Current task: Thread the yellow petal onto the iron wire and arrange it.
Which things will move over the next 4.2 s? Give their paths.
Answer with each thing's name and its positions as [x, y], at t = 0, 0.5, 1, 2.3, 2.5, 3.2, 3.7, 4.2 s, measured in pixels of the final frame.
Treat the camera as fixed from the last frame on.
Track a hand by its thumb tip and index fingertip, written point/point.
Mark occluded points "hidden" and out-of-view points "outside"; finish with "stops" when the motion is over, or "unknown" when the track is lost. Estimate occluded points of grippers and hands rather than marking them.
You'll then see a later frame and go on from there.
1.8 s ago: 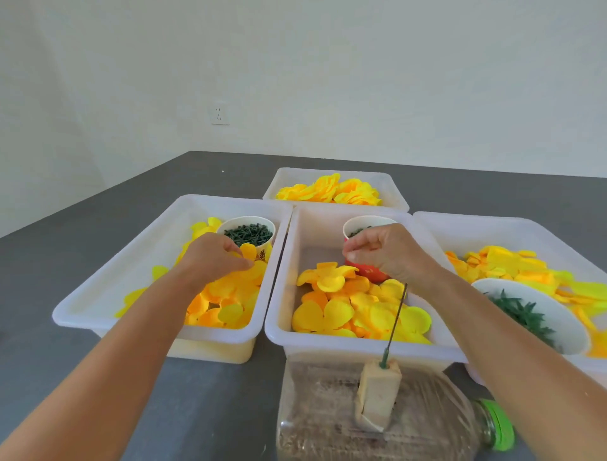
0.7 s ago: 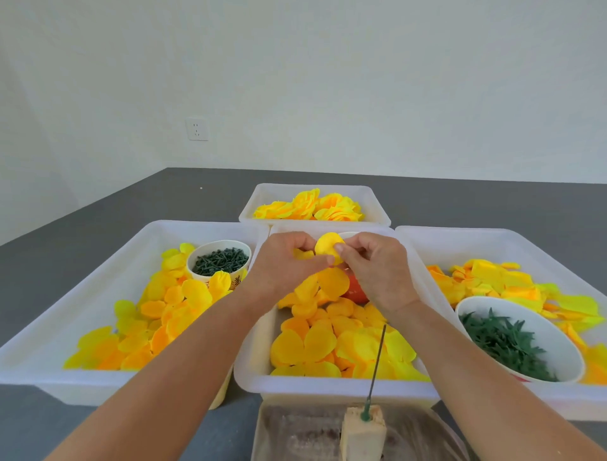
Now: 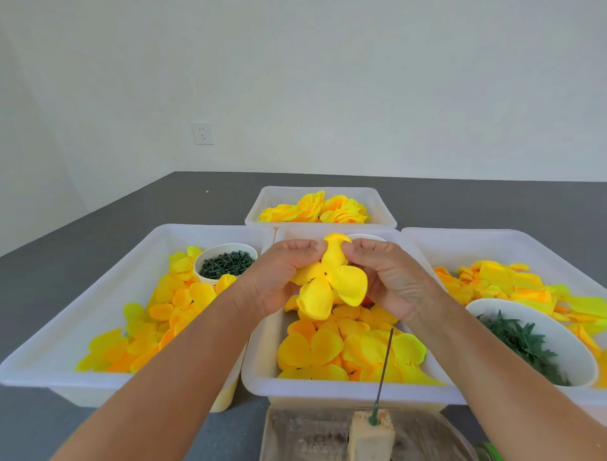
lemon-yellow rounded four-lobed petal: hidden hidden hidden [316, 241] [321, 252] [320, 269] [331, 298] [326, 329]
golden-yellow rounded four-lobed petal: [327, 275] [316, 253] [323, 271] [360, 260] [364, 253] [360, 258] hidden hidden
left hand: [328, 246]/[338, 253] [321, 242]/[311, 242] [333, 258]/[325, 241] [296, 223]/[293, 228] [309, 241]/[302, 229] [325, 242]/[326, 255] [337, 282]/[339, 275] [340, 311]/[349, 282]
right hand: [341, 247]/[333, 254] [335, 253]/[327, 251] [338, 250]/[337, 259] [376, 240]/[375, 248] [377, 239]/[376, 241] [361, 240]/[359, 243] [335, 293]/[335, 288] [353, 259]/[351, 271]

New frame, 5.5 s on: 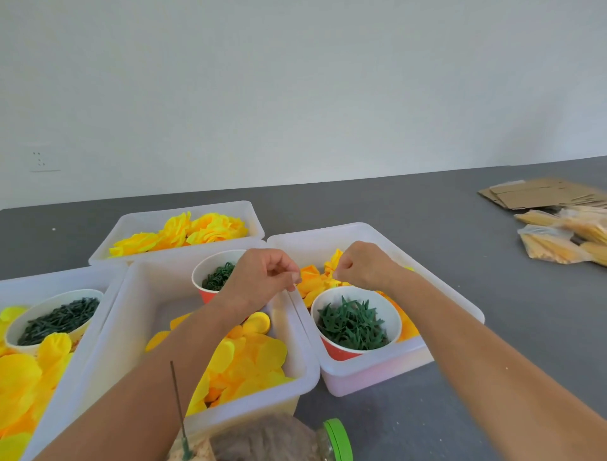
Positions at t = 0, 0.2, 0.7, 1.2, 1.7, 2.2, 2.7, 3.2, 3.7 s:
lemon-yellow pointed four-lobed petal: hidden hidden hidden [328, 242] [281, 261] [275, 257] [293, 253] [296, 254] [303, 249]
left hand: [294, 276]/[297, 276] [290, 275]/[292, 276] [284, 277]/[286, 278] [281, 256]/[282, 255] [271, 255]/[269, 252] [265, 245]/[261, 259] [283, 253]/[271, 245] [285, 260]/[284, 262] [229, 240]/[233, 242]
right hand: [344, 272]/[353, 282] [335, 275]/[353, 271] [364, 272]/[361, 270] [333, 237]/[326, 235] [292, 240]/[283, 260] [274, 249]/[273, 255] [285, 245]/[289, 257] [301, 226]/[292, 257] [301, 231]/[298, 237]

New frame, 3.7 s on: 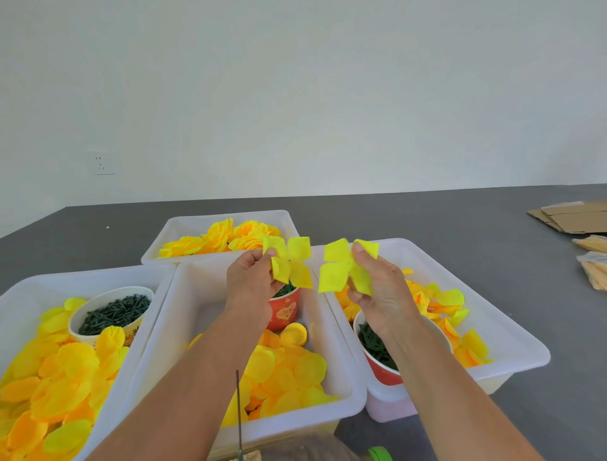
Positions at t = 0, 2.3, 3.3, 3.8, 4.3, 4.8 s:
left hand: [274, 249]/[278, 252] [309, 248]/[319, 268] [317, 252]/[326, 276] stops
right hand: [347, 245]/[344, 251] [379, 287]/[377, 290] [377, 288]/[376, 292] [371, 292]/[365, 289] [380, 280]/[376, 282] [385, 268]/[385, 273]

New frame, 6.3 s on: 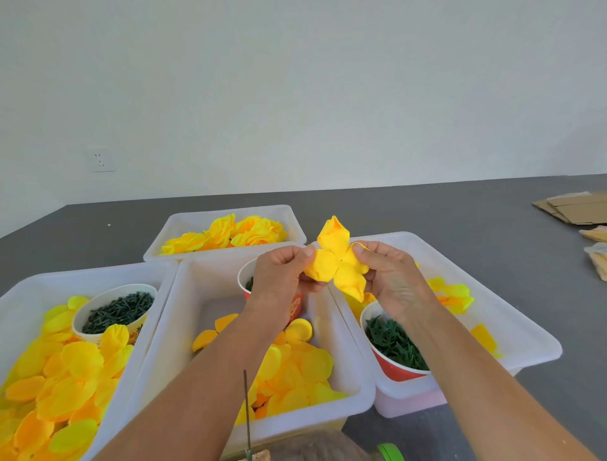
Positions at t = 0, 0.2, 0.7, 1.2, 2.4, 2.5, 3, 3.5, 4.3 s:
orange-yellow pointed four-lobed petal: [339, 259] [337, 264] [344, 281] [327, 274] [321, 273] [322, 274] [320, 262] [308, 256] [323, 250]
lime-yellow pointed four-lobed petal: hidden hidden hidden hidden [340, 255] [341, 253] [372, 250] [391, 252] hidden
left hand: [312, 247]/[318, 261] [318, 249]/[303, 270] [332, 264]/[331, 263] [325, 254]/[323, 264] [322, 252]/[315, 252] [322, 257]/[315, 253] [309, 253]/[299, 238] [294, 249]/[285, 240] [303, 249]/[301, 238]
right hand: [349, 250]/[343, 248] [345, 253]/[343, 247] [345, 253]/[350, 257] [333, 259]/[331, 259] [328, 263]/[340, 272] [332, 259]/[336, 266] [378, 242]/[375, 253] [404, 245]/[399, 260] [343, 258]/[356, 229]

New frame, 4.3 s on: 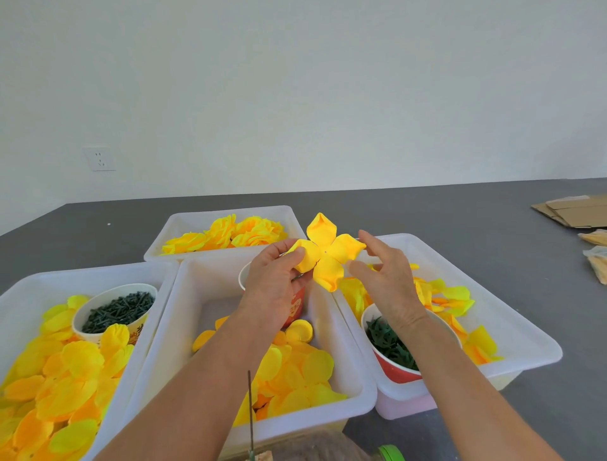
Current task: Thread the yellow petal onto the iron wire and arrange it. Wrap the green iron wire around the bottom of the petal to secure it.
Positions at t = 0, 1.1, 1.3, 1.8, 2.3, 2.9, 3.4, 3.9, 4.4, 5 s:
orange-yellow pointed four-lobed petal: [324, 251] [395, 265] hidden hidden hidden hidden hidden hidden hidden hidden
small green plastic flower fitting: hidden hidden hidden hidden hidden hidden hidden [136, 263] [208, 244] [231, 256]
left hand: [305, 250]/[303, 240] [302, 248]/[303, 245] [300, 247]/[301, 248] [252, 272]/[259, 273] [234, 313]/[240, 315] [92, 300]/[103, 297] [106, 311]/[111, 302] [130, 265]/[131, 258] [200, 255]/[214, 250] [228, 269]/[227, 263]
right hand: [345, 260]/[357, 231] [398, 251]/[414, 249] [396, 255]/[411, 249] [380, 253]/[372, 254] [275, 291]/[271, 308] [221, 304]/[217, 317] [221, 304]/[217, 316] [225, 300]/[220, 309] [215, 265]/[215, 237] [234, 251]/[219, 260]

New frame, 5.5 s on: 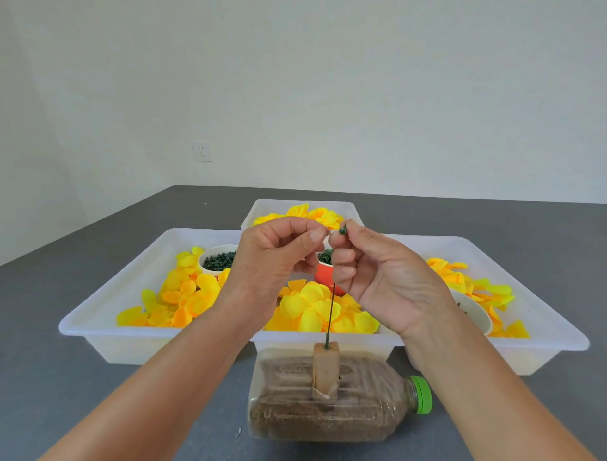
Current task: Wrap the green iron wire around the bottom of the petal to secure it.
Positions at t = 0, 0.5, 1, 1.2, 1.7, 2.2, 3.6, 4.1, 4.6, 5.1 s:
small green plastic flower fitting: [342, 229] [362, 254] [347, 262] [343, 261] [335, 267] [335, 269] [334, 268] [337, 273] [333, 274] [329, 310]
left hand: [324, 235]/[330, 235] [350, 291]/[342, 271] [340, 287]/[346, 284] [341, 289]/[342, 285] [339, 290]/[340, 289] [341, 289]/[342, 290] [340, 290]/[340, 291] [339, 291]/[340, 294] [339, 290]/[339, 295] [318, 304]/[326, 300]
right hand: [342, 228]/[335, 231] [366, 247]/[356, 254] [342, 268]/[341, 264] [337, 269]/[335, 266] [329, 273]/[327, 278] [335, 275]/[330, 278] [329, 277]/[328, 277] [337, 277]/[329, 280] [329, 281]/[326, 281] [324, 316]/[325, 316]

